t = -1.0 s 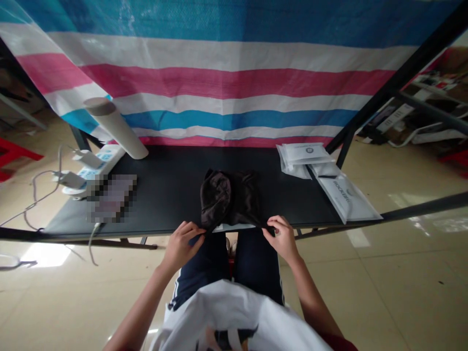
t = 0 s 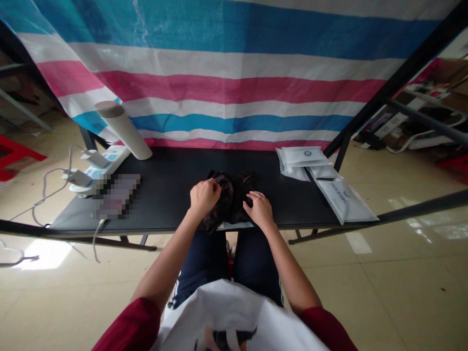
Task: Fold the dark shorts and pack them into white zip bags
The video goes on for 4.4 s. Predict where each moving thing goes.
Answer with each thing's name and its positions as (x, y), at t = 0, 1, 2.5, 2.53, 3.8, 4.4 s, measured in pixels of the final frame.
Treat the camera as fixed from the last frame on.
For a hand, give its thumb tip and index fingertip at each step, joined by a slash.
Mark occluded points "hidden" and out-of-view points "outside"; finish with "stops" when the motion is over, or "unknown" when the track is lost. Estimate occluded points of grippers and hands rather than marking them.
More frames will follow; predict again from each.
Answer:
dark shorts: (230, 200) (214, 196) (221, 192) (221, 192) (219, 193) (225, 194)
left hand: (220, 186)/(217, 189) (174, 197)/(172, 201) (225, 210)/(221, 195) (225, 210)/(221, 195) (185, 190)/(176, 187) (198, 176)/(195, 177)

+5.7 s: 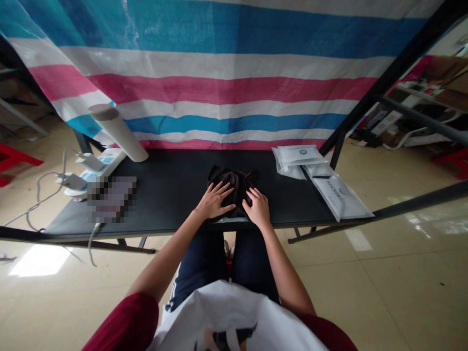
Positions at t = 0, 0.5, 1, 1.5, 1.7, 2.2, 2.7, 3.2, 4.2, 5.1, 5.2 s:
dark shorts: (233, 191) (229, 197) (230, 210) (230, 209) (229, 200) (229, 196) (230, 196) (229, 196) (229, 205) (233, 209) (233, 209)
left hand: (235, 207)/(235, 189) (213, 242)/(218, 204) (201, 238)/(215, 223) (200, 235)/(215, 222) (207, 218)/(209, 219) (209, 203)/(207, 208) (208, 196)/(200, 194) (210, 197)/(205, 198) (200, 206)/(205, 208) (212, 210)/(206, 200) (213, 210)/(207, 196)
right hand: (244, 200)/(244, 192) (249, 242)/(244, 201) (258, 247)/(246, 219) (256, 228)/(245, 221) (251, 214)/(250, 217) (251, 201)/(256, 207) (252, 194)/(259, 188) (249, 197)/(250, 193) (257, 200)/(255, 204) (254, 208)/(257, 199) (254, 208)/(258, 200)

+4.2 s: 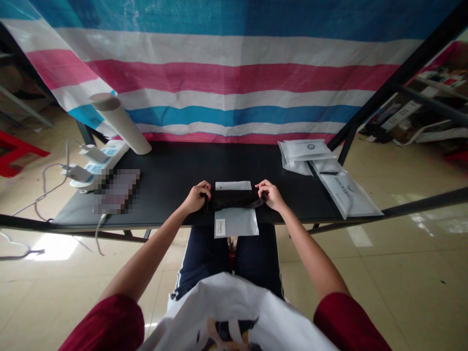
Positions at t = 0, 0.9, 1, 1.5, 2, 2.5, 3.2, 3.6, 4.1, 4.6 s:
dark shorts: (234, 200) (238, 204) (237, 204) (237, 186) (237, 193) (235, 201) (234, 198) (234, 196) (235, 189) (234, 190)
left hand: (205, 200)/(209, 202) (217, 205)/(210, 194) (217, 204)/(211, 190) (219, 193)/(215, 186) (240, 217)/(235, 211) (243, 228)/(233, 216) (229, 233)/(233, 208) (227, 224)/(237, 213) (231, 197)/(224, 210) (231, 199)/(231, 196)
right hand: (262, 196)/(260, 199) (259, 204)/(262, 195) (259, 203)/(263, 196) (259, 175)/(262, 170) (231, 172)/(233, 164) (230, 180)/(233, 175) (240, 224)/(234, 197) (239, 224)/(232, 208) (237, 197)/(241, 204) (239, 200)/(235, 199)

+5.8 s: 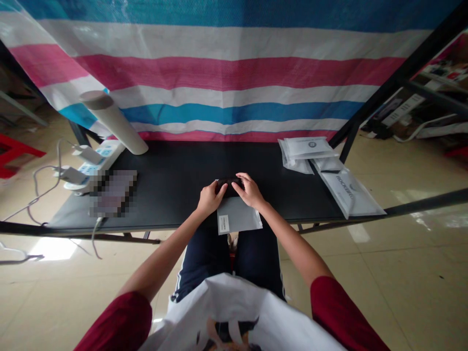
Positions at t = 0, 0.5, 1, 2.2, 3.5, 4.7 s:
dark shorts: (230, 187) (234, 190) (229, 190) (248, 200) (248, 208) hidden
white zip bag with label: (238, 213) (238, 213) (230, 207) (220, 198) (227, 197) (231, 205)
left hand: (226, 185)/(221, 192) (231, 188)/(228, 189) (258, 206)/(255, 203) (235, 192)/(235, 197) (245, 225)/(243, 214) (251, 227)/(253, 228)
right hand: (233, 183)/(233, 178) (228, 186)/(233, 184) (222, 188)/(223, 180) (251, 192)/(245, 197) (246, 208)/(250, 208) (243, 175)/(248, 178)

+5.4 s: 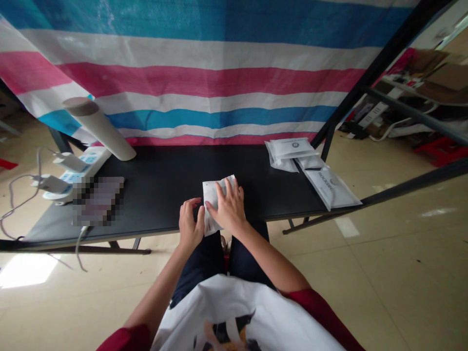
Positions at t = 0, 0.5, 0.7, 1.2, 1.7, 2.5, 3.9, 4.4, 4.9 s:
white zip bag with label: (219, 204) (237, 199) (272, 193) (294, 189) (294, 191) (300, 192) stops
white zip bag with logo: (292, 148) (292, 148) (292, 148) (292, 148) (292, 148) (292, 148) (279, 147) (219, 194) (217, 199)
left hand: (203, 208)/(202, 202) (192, 201)/(189, 196) (188, 203)/(186, 198) (193, 205)/(190, 199) (194, 204)/(191, 199) (195, 205)/(191, 200) (195, 205)/(192, 200) (206, 169)/(205, 167) (224, 166)/(225, 169)
right hand: (207, 203)/(215, 182) (226, 200)/(223, 186) (263, 191)/(261, 180) (290, 188)/(287, 178) (291, 189)/(288, 178) (295, 184)/(298, 171) (291, 138)/(287, 142) (228, 180)/(227, 182) (233, 174)/(230, 178)

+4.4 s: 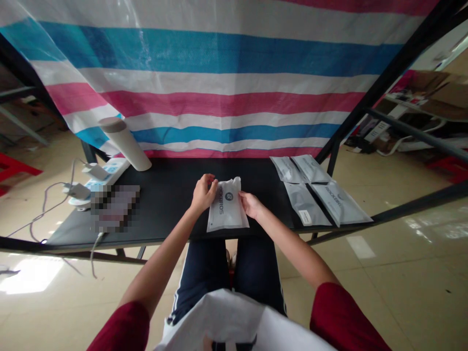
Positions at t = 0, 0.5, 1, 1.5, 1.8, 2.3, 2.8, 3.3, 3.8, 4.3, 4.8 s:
folded dark shorts: hidden hidden hidden hidden hidden hidden hidden hidden hidden (249, 200) (264, 196)
left hand: (216, 181)/(215, 178) (232, 177)/(233, 181) (233, 183)/(235, 186) (235, 186)/(238, 188) (236, 185)/(238, 187) (236, 186)/(238, 187) (236, 181)/(235, 178) (224, 206)/(220, 192) (224, 208)/(222, 193) (226, 210)/(222, 195) (231, 211)/(226, 198)
right hand: (236, 192)/(235, 193) (240, 186)/(237, 189) (235, 184)/(236, 190) (238, 189)/(237, 196) (238, 196)/(237, 201) (241, 223)/(239, 230) (248, 214)/(246, 213) (230, 203)/(233, 207) (227, 205)/(231, 206) (245, 199)/(245, 202) (268, 194)/(266, 195)

